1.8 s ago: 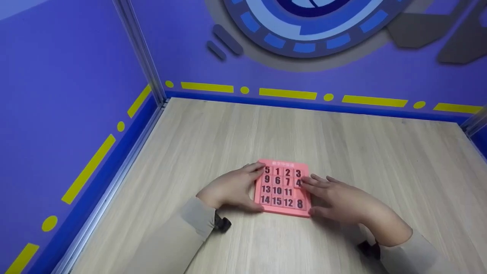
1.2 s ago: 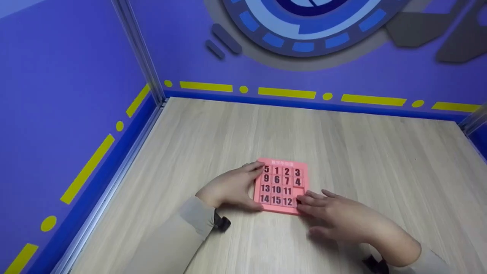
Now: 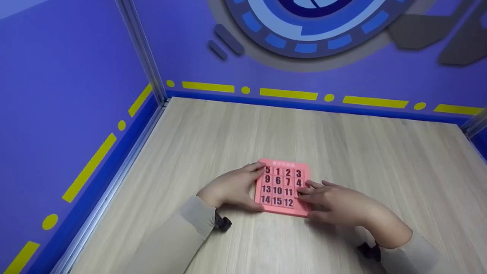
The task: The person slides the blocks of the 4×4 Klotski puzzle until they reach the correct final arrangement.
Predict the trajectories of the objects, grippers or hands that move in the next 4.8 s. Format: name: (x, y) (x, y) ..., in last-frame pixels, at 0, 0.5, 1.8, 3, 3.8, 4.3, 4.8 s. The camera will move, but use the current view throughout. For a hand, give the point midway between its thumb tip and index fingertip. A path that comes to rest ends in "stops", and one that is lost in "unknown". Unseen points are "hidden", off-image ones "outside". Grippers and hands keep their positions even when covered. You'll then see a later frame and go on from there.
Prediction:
pink tile number 12: (288, 202) (288, 202) (300, 204) hidden hidden hidden hidden
pink tile number 15: (277, 201) (277, 201) (277, 201) (279, 201) (288, 202) (289, 203) hidden
right hand: (303, 208) (293, 214) (306, 215) (289, 213) (296, 215) (297, 214) (277, 212)

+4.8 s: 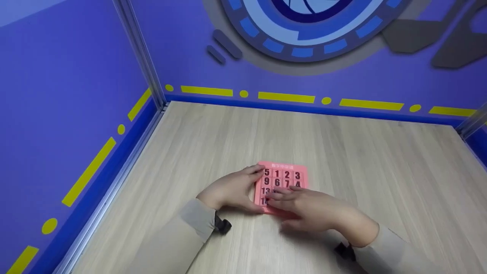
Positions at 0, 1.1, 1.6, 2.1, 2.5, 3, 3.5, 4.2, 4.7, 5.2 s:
pink tile number 14: (266, 202) (275, 203) stops
pink tile number 13: (266, 191) (266, 191) (265, 191) (265, 193) (264, 199) stops
pink tile number 9: (266, 181) (266, 181) (266, 181) (266, 181) (266, 181) (266, 181) (266, 182) (266, 187) stops
right hand: (276, 214) (282, 217) (273, 205) (273, 209) (271, 213) (275, 213) (271, 193) (272, 200) (271, 203) (270, 187)

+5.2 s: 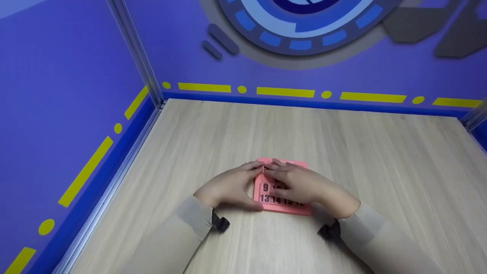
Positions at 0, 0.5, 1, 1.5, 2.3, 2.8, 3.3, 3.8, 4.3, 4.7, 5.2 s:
pink tile number 1: (276, 169) (276, 169) (276, 169) (276, 169) (275, 170) (275, 170) (272, 170) (267, 169) stops
right hand: (269, 184) (270, 185) (269, 189) (272, 192) (283, 181) (284, 182) (281, 182) (274, 184) (272, 183) (283, 181) (289, 183)

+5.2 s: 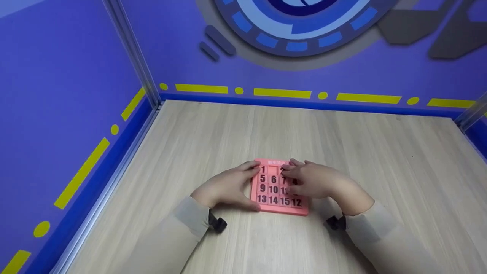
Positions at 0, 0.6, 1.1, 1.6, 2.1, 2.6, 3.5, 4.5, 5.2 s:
pink tile number 3: hidden hidden hidden (294, 172) (294, 172) (289, 172) (283, 171) stops
right hand: (286, 183) (279, 184) (280, 183) (303, 183) (302, 185) (296, 186) (293, 187) (300, 196) (301, 191)

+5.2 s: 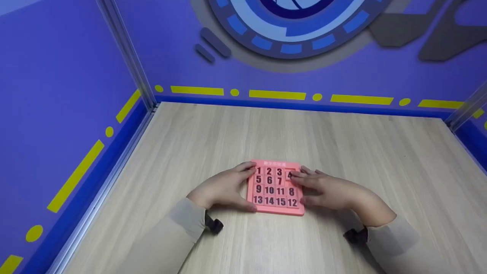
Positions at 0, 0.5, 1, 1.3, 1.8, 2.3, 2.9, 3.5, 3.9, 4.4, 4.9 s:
pink tile number 8: (291, 192) (291, 192) (291, 192) (291, 192) (292, 192) (291, 188) (291, 182) stops

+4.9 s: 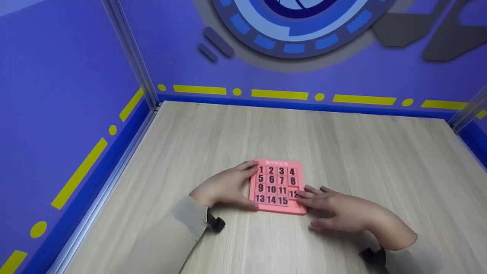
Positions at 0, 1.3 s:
right hand: (304, 213) (294, 216)

